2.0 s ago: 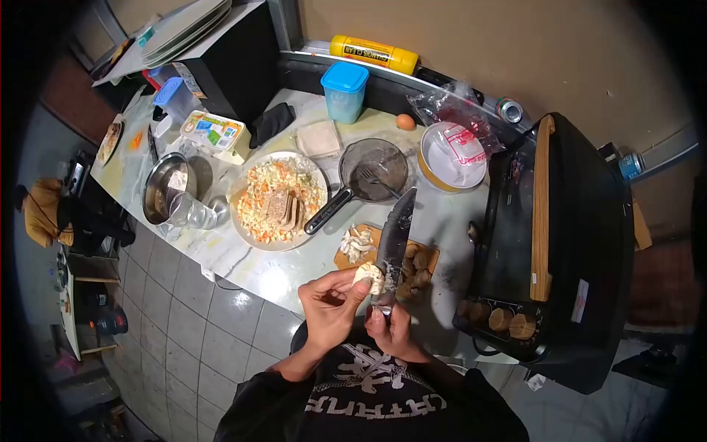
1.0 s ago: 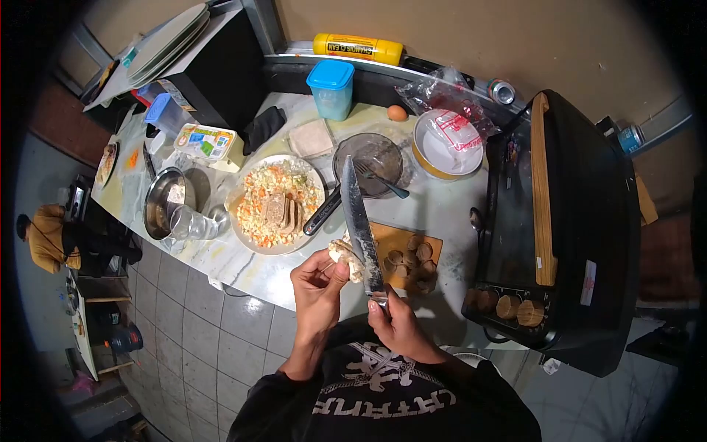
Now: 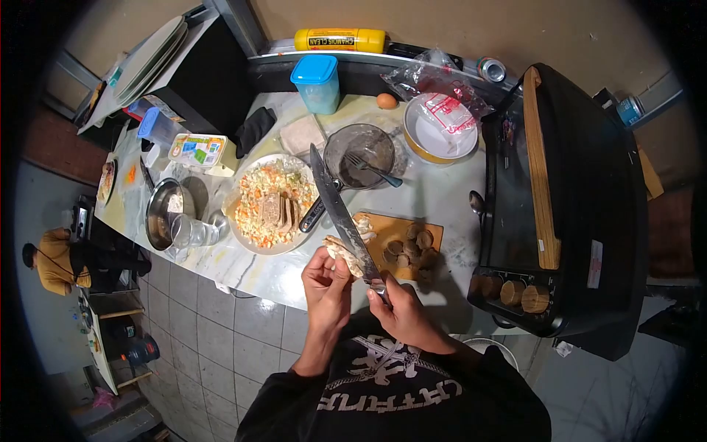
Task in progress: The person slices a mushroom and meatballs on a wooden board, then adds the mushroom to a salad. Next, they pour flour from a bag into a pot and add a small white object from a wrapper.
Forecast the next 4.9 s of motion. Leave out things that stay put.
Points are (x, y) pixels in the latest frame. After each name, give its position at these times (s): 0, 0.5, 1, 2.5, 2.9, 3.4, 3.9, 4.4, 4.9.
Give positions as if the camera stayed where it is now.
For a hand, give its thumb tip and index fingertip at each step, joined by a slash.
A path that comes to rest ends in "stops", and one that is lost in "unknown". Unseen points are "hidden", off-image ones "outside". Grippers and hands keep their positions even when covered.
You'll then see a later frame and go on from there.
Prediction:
large kitchen knife: (344, 223) (333, 230) (335, 237) (309, 264) (324, 270) (324, 251) (321, 253) (320, 256) (313, 252)
slice of tempeh: (344, 256) (337, 261) (330, 256) (337, 277) (342, 285) (350, 279) stops
left hand: (339, 260)/(340, 246) (343, 266)/(338, 244) (332, 260)/(333, 250) (341, 282)/(331, 264) (338, 289)/(336, 271) (351, 285)/(349, 266) (328, 275)/(334, 265) (339, 279)/(338, 271) (326, 276)/(333, 259)
right hand: (367, 295)/(372, 281) (370, 300)/(375, 291) (370, 307)/(376, 295) (368, 315)/(379, 305) (373, 319)/(383, 305) (369, 307)/(381, 296) (365, 311)/(377, 301) (366, 312)/(376, 301) (361, 305)/(371, 295)

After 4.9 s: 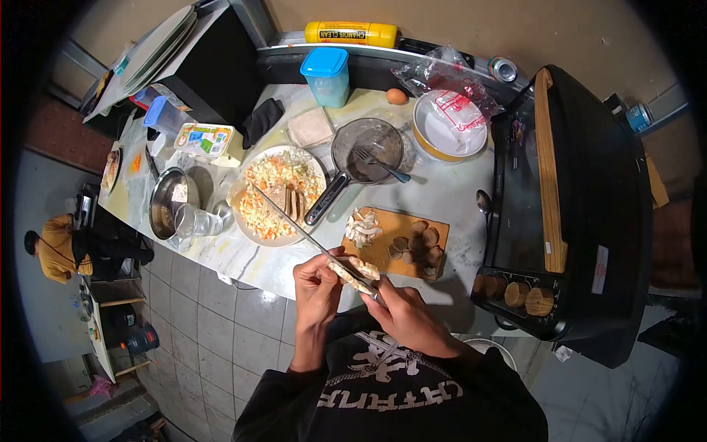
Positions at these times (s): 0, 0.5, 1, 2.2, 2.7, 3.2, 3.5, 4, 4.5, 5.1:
large kitchen knife: (318, 245) (320, 250) (289, 230) (247, 204) (236, 207) stops
slice of tempeh: (355, 273) (348, 273) (323, 253) (261, 218) (259, 216) stops
left hand: (331, 270)/(339, 253) (326, 262)/(338, 253) (300, 242)/(311, 242) (238, 206)/(259, 194) (230, 213)/(253, 193) (229, 218)/(249, 197) stops
right hand: (365, 301)/(376, 291) (363, 303)/(376, 298) (330, 280)/(341, 274) (270, 222)/(279, 216) (267, 227)/(280, 218) (267, 229)/(276, 218) stops

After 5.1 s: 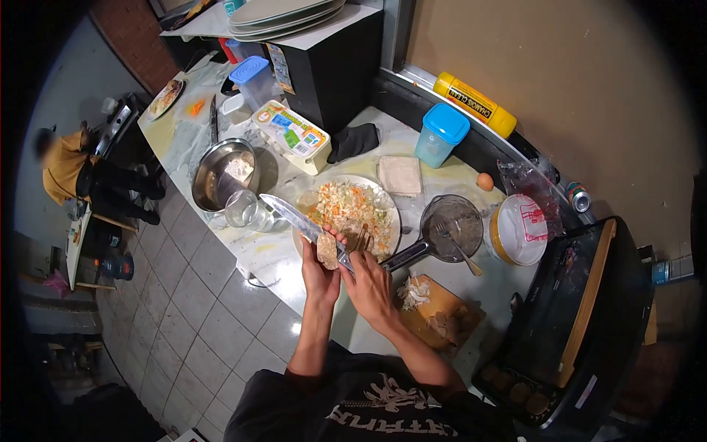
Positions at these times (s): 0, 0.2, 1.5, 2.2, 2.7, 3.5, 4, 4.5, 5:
large kitchen knife: (308, 228) (308, 228) (318, 224) (318, 217) (320, 217) (328, 207) (327, 209) (347, 203) (374, 203)
slice of tempeh: (327, 251) (328, 250) (334, 244) (333, 240) (336, 239) (344, 234) (343, 235) (340, 237) (350, 236)
left hand: (300, 236)/(327, 226) (301, 237)/(326, 230) (312, 231)/(333, 225) (312, 225)/(333, 221) (316, 226)/(334, 222) (313, 232)/(330, 226) (337, 235)/(342, 239) (335, 243)/(337, 241) (317, 222)/(314, 223)
right hand: (343, 267)/(351, 256) (342, 267)/(351, 258) (349, 261)/(360, 258) (349, 257)/(359, 254) (350, 258)/(359, 250) (359, 249)/(368, 245) (360, 251)/(367, 248) (376, 246)/(383, 240) (398, 246)/(408, 241)

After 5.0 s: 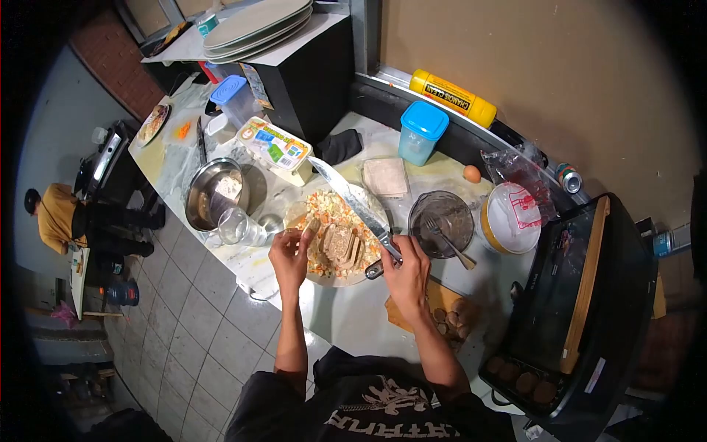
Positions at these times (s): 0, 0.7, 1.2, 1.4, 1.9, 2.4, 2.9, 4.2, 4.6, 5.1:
large kitchen knife: (358, 208) (369, 211) (366, 233) (369, 233) (370, 241) (377, 238) (373, 238) (412, 324) (406, 322) (400, 322)
white mushroom piece: hidden hidden (325, 250) (326, 252) (323, 241) (333, 237) (334, 241) (386, 308) stops
left hand: (306, 231)/(303, 233) (311, 248)/(303, 229) (332, 250)/(315, 228) (333, 251)/(318, 232) (324, 235)/(319, 230) (335, 246)/(319, 231) (339, 245)/(337, 235) (384, 318)/(382, 304) stops
right hand: (386, 247)/(394, 242) (395, 255)/(405, 253) (391, 279)/(399, 281) (394, 282)/(400, 282) (394, 289)/(401, 288) (400, 288)/(407, 289) (397, 291)/(404, 294) (424, 356)/(431, 352) (422, 353)/(430, 351) (418, 354)/(427, 352)

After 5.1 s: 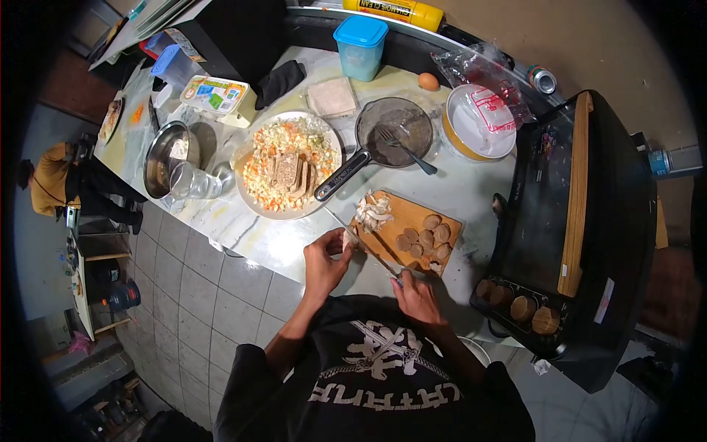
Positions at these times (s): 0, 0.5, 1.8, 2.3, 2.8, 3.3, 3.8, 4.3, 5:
large kitchen knife: (367, 248) (371, 248) (382, 247) (382, 245) (384, 254) (379, 254) (391, 250) (381, 261) (382, 260)
left hand: (351, 244)/(343, 231) (346, 243)/(342, 231) (349, 237)/(341, 225) (340, 232)/(338, 225) (345, 236)/(342, 226) (347, 235)/(342, 224) (349, 239)/(343, 220) (348, 236)/(345, 214) (348, 237)/(341, 219)
right hand: (392, 282)/(403, 279) (395, 282)/(406, 277) (399, 284)/(407, 279) (400, 281)/(408, 279) (399, 286)/(408, 283) (400, 290)/(403, 265) (414, 299)/(405, 262) (415, 307)/(401, 272) (415, 307)/(401, 271)

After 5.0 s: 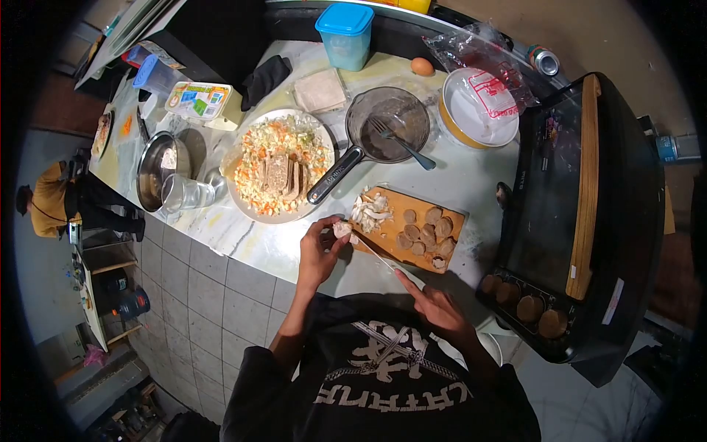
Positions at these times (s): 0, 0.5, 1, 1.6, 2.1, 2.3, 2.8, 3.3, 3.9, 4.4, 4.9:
left hand: (347, 238)/(338, 219) (347, 238)/(338, 219) (347, 238)/(338, 219) (346, 237)/(341, 218) (344, 238)/(341, 221) (343, 237)/(342, 219) (339, 226)/(337, 218) (347, 220)/(350, 214) stops

